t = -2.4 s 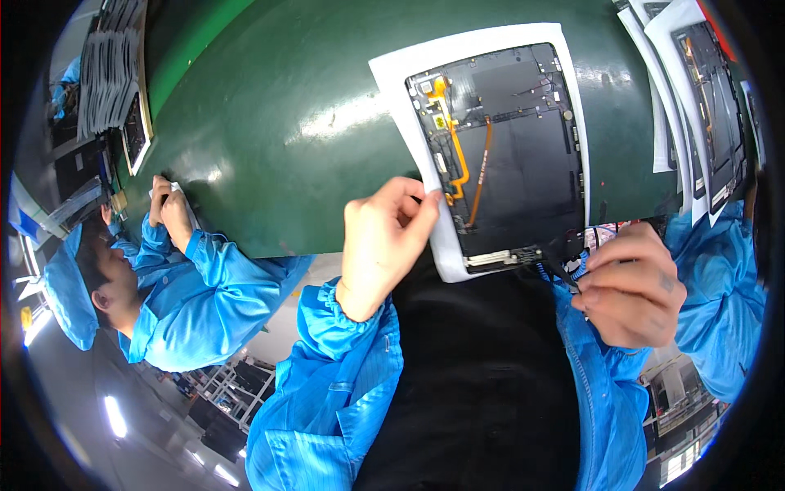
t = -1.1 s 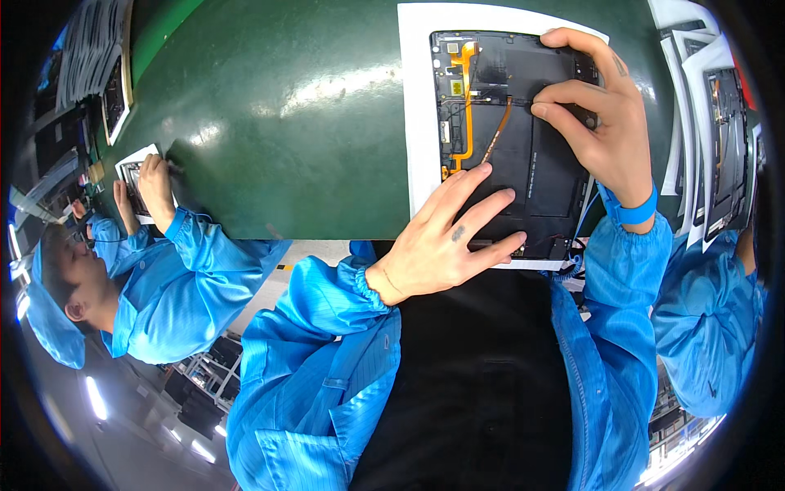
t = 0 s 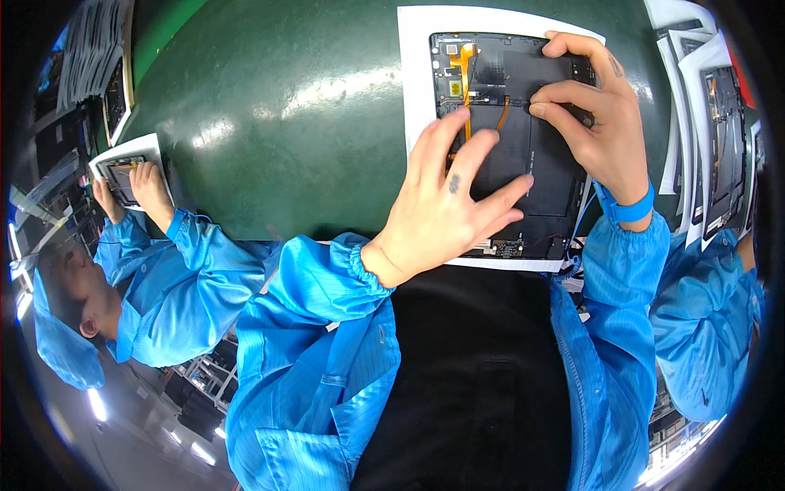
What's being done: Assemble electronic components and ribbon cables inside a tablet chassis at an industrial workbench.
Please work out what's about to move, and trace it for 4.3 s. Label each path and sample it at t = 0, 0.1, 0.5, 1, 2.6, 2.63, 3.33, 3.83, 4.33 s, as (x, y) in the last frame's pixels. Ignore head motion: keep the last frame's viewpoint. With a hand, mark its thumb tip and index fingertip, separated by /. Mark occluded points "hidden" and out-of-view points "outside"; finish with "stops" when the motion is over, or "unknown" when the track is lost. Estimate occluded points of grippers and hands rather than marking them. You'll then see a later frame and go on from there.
black tablet chassis on white foam sheet: (512, 142) (514, 143) (515, 141) (513, 141) (519, 141) (519, 141) (517, 146) (445, 128) (291, 109)
left hand: (503, 217)/(526, 188) (508, 206)/(528, 175) (517, 177)/(533, 137) (482, 176)/(496, 152) (491, 165)/(516, 129) (493, 163)/(517, 127) (424, 187)/(414, 169) (380, 153)/(360, 147) (248, 139)/(218, 124)
right hand: (545, 107)/(548, 98) (546, 107)/(548, 99) (544, 102)/(544, 91) (528, 103)/(530, 87) (539, 105)/(542, 97) (539, 105)/(542, 97) (586, 202)/(597, 178) (610, 199)/(620, 184) (704, 240)/(711, 213)

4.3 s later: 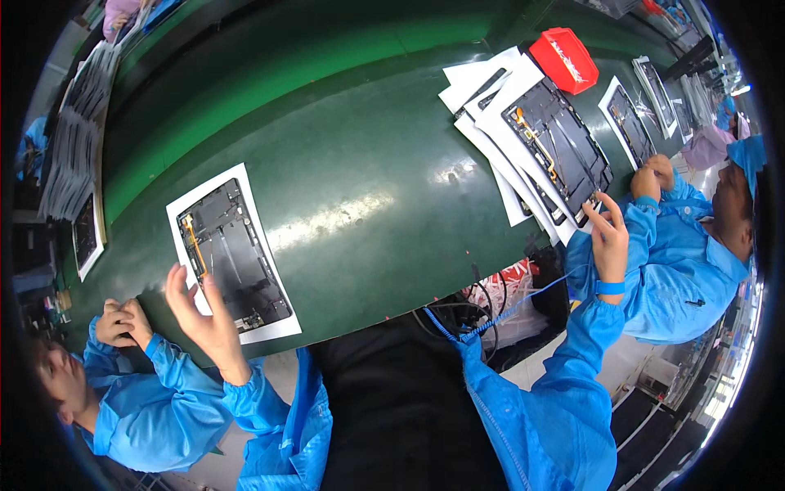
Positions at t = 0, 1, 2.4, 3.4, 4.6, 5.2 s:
black tablet chassis on white foam sheet: (558, 147) (405, 256) (397, 265) stops
left hand: (204, 279)/(183, 267) (382, 299)/(365, 262) (398, 312)/(410, 303) (387, 324)/(399, 314) (392, 317)/(385, 294) (390, 315)/(391, 290)
right hand: (597, 226)/(588, 203) (414, 226)/(409, 212) (407, 306)/(402, 298) (529, 272)/(530, 270) (402, 249)/(400, 241) (401, 248)/(398, 240)

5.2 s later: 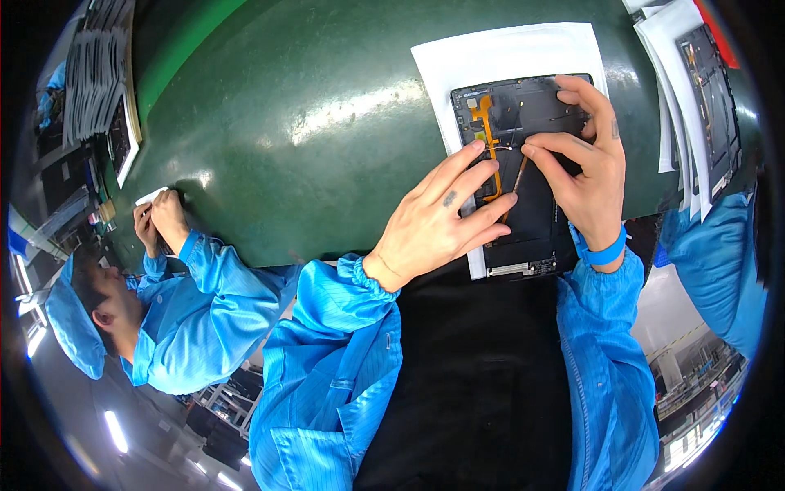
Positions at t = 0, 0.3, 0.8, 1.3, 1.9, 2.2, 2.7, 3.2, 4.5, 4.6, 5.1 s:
thin white adhesive backing strip: hidden hidden hidden hidden (550, 217) (553, 228) (543, 224) (610, 214) hidden hidden hidden
left hand: (498, 233)/(510, 203) (498, 223)/(515, 196) (504, 210)/(522, 173) (513, 190)/(525, 148) (541, 237)/(555, 224) (541, 252)/(550, 235) (526, 263)/(541, 246) (494, 320)/(524, 306) (508, 274)/(540, 248) stops
right hand: (535, 152)/(535, 142) (534, 151)/(533, 141) (536, 148)/(536, 136) (573, 147)/(574, 123) (556, 247)/(562, 238) (556, 246)/(566, 235) (557, 243)/(559, 238) (651, 204)/(655, 200) (553, 148)/(554, 137) (550, 147)/(551, 136) (545, 148)/(548, 135)

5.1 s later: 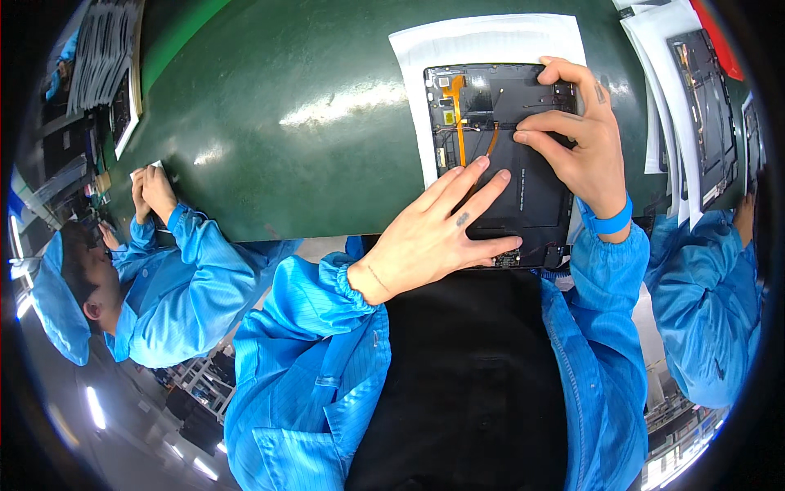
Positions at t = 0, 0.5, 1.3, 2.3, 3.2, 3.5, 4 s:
black tablet chassis on white foam sheet: (502, 162) (500, 162) (495, 172) (301, 117) (291, 104) stops
black tablet chassis on white foam sheet: (703, 114) (703, 114) (703, 114) (703, 114) (678, 113) (558, 116) (532, 149)
left hand: (484, 263)/(521, 241) (484, 252)/(515, 229) (408, 107)/(385, 72) (212, 108)/(200, 102) (607, 172)/(614, 145) (503, 172)/(507, 146) (468, 209)/(461, 197)
right hand: (527, 138)/(530, 126) (525, 140)/(529, 126) (505, 150)/(509, 105) (678, 225)/(696, 206) (628, 215)/(637, 218) (514, 259)/(518, 251) (558, 126)/(559, 102)

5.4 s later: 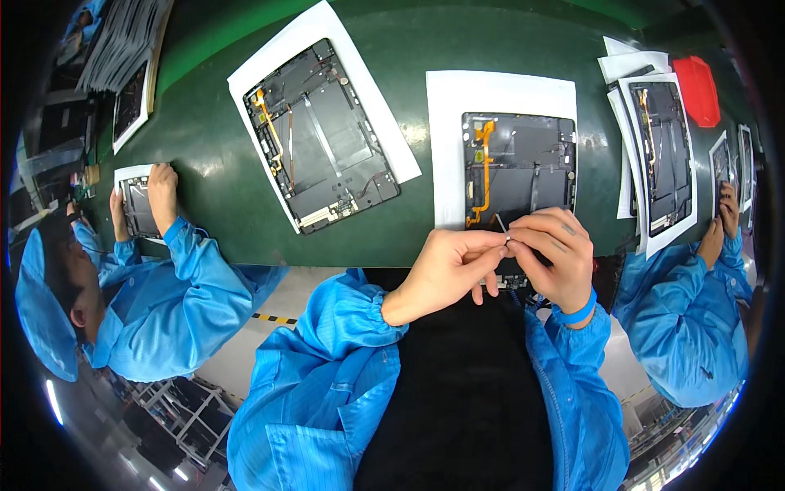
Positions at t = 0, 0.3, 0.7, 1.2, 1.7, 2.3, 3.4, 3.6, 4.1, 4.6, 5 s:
left hand: (502, 250)/(512, 245) (496, 252)/(509, 247) (490, 258)/(502, 253) (481, 263)/(491, 256) (490, 260)/(489, 238) (467, 260)/(483, 225) (482, 239)/(502, 203) (489, 226)/(506, 188) (492, 216)/(502, 185) (493, 224)/(501, 225) (505, 243)/(516, 235)
right hand: (514, 244)/(515, 233) (514, 242)/(513, 234) (508, 230)/(511, 225) (623, 284)/(625, 280) (508, 246)/(508, 233) (515, 180)/(518, 171) (513, 179)/(517, 169) (517, 174)/(521, 164) (530, 203)/(533, 198) (525, 184)/(529, 180) (516, 262)/(528, 242)

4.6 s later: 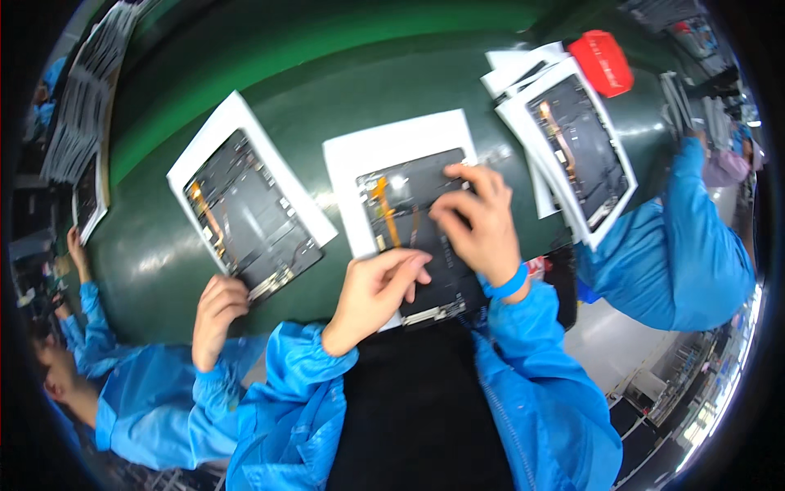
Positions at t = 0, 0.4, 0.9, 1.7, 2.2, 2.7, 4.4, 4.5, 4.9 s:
left hand: (417, 260)/(427, 258) (432, 274)/(444, 264) (444, 290)/(454, 270) (434, 311)/(443, 298) (415, 338)/(434, 327) (451, 323)/(462, 308) (442, 326)/(463, 287) (442, 326)/(463, 287) (439, 315)/(455, 278)
right hand: (442, 215)/(443, 210) (445, 288)/(448, 268) (462, 279)/(460, 271) (467, 279)/(473, 276) (577, 303)/(576, 299) (485, 317)/(480, 308) (445, 204)/(446, 196) stops

